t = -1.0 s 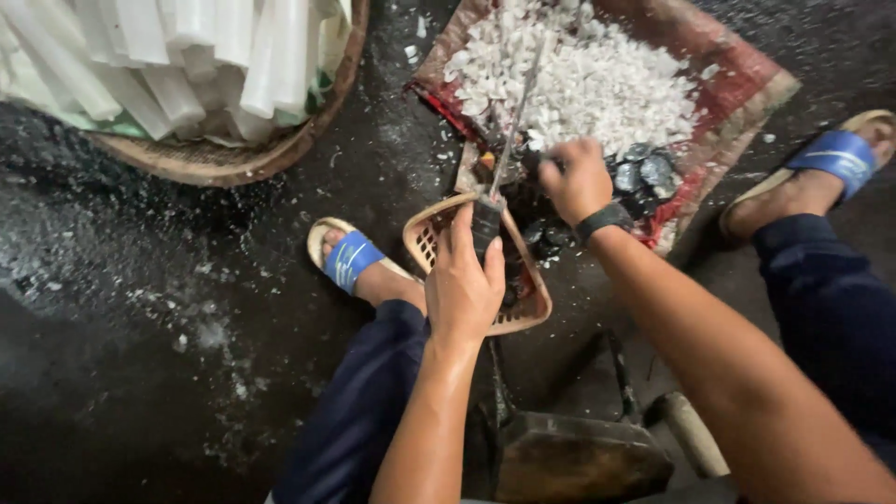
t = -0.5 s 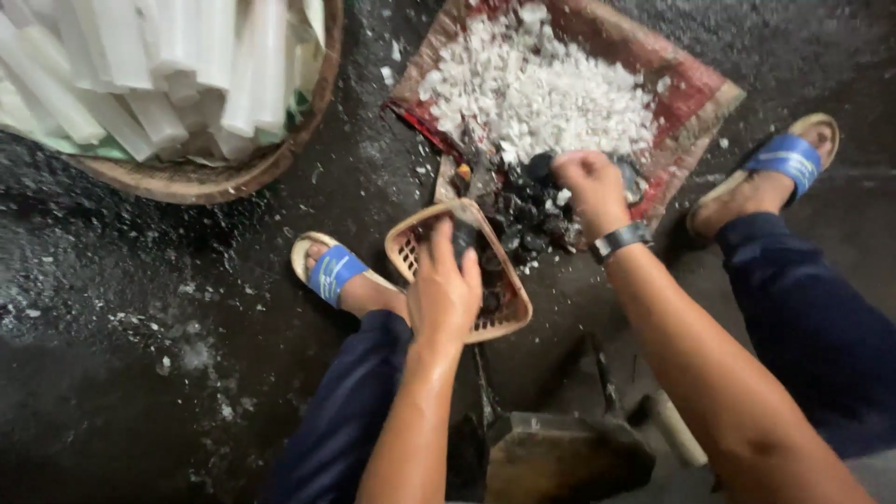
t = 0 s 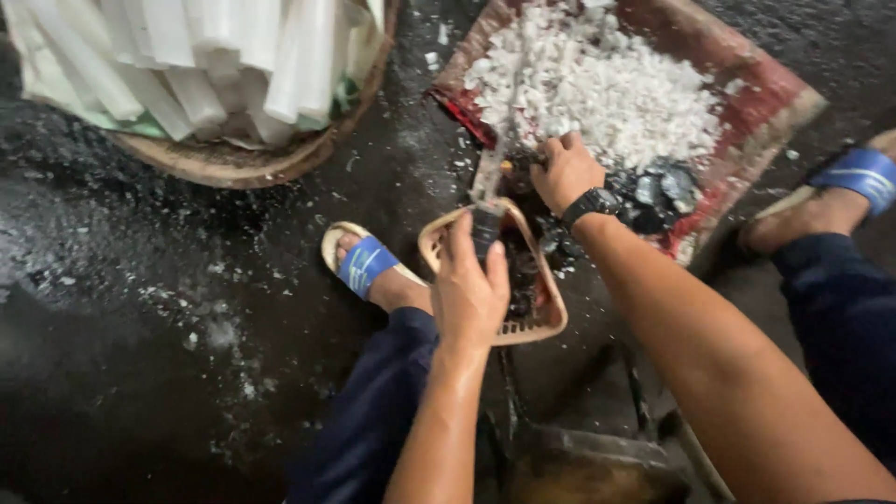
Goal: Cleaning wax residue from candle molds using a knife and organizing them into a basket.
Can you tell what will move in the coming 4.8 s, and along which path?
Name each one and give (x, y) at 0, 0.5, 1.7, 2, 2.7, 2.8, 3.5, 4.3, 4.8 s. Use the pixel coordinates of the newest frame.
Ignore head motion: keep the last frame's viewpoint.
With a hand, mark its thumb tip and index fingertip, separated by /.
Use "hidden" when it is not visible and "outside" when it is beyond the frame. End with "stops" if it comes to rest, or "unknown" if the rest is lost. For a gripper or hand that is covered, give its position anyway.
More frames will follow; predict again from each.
long knife with black handle: (494, 168) (536, 204) (541, 169) (539, 215) (523, 159) (528, 166) (493, 152) (524, 163) (536, 160)
round black mold cap: hidden hidden (574, 126) (627, 122) hidden hidden hidden hidden hidden
left hand: (498, 244)/(467, 209) (525, 262)/(503, 215) (524, 250)/(498, 207) (528, 276)/(506, 238) (514, 242)/(488, 206) (517, 243)/(491, 205) (493, 233)/(465, 197) (507, 240)/(483, 203) (523, 240)/(500, 196)
right hand: (537, 168)/(544, 158) (602, 133)/(611, 142) (580, 134)/(585, 143) (637, 133)/(637, 135) (581, 176)/(576, 164) (586, 151)/(587, 151) (573, 207)/(582, 199) (549, 187)/(558, 182) (537, 194)/(543, 180)

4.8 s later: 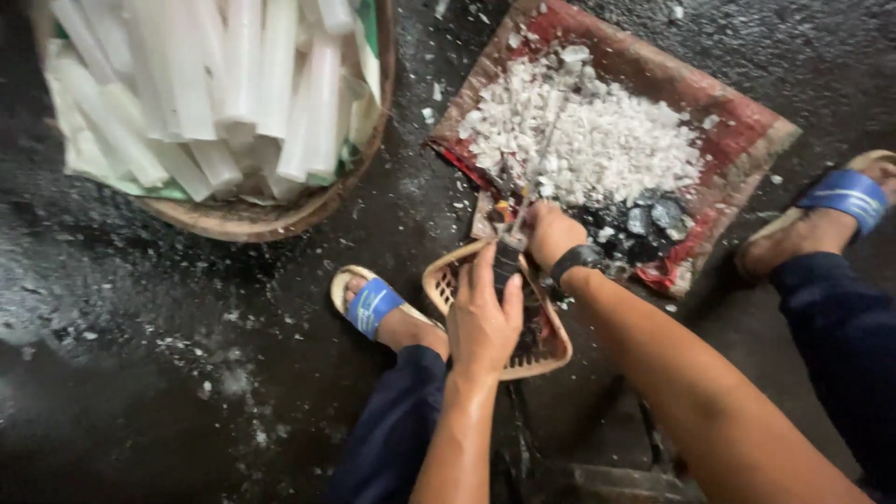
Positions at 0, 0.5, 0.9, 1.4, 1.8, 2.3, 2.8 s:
long knife with black handle: (524, 204) (543, 265) (502, 315) (477, 246) (478, 253) (491, 250) (548, 287)
left hand: (517, 278)/(493, 239) (541, 313)/(521, 269) (477, 432)/(443, 364) (452, 368)/(420, 303) (449, 379)/(412, 316) (455, 374)/(424, 313) (515, 391)/(485, 324)
right hand: (534, 231)/(539, 217) (646, 174)/(653, 180) (551, 273)/(549, 264) (546, 195)/(537, 178) (571, 185)/(571, 173) (562, 184)/(565, 173) (599, 183)/(600, 191)

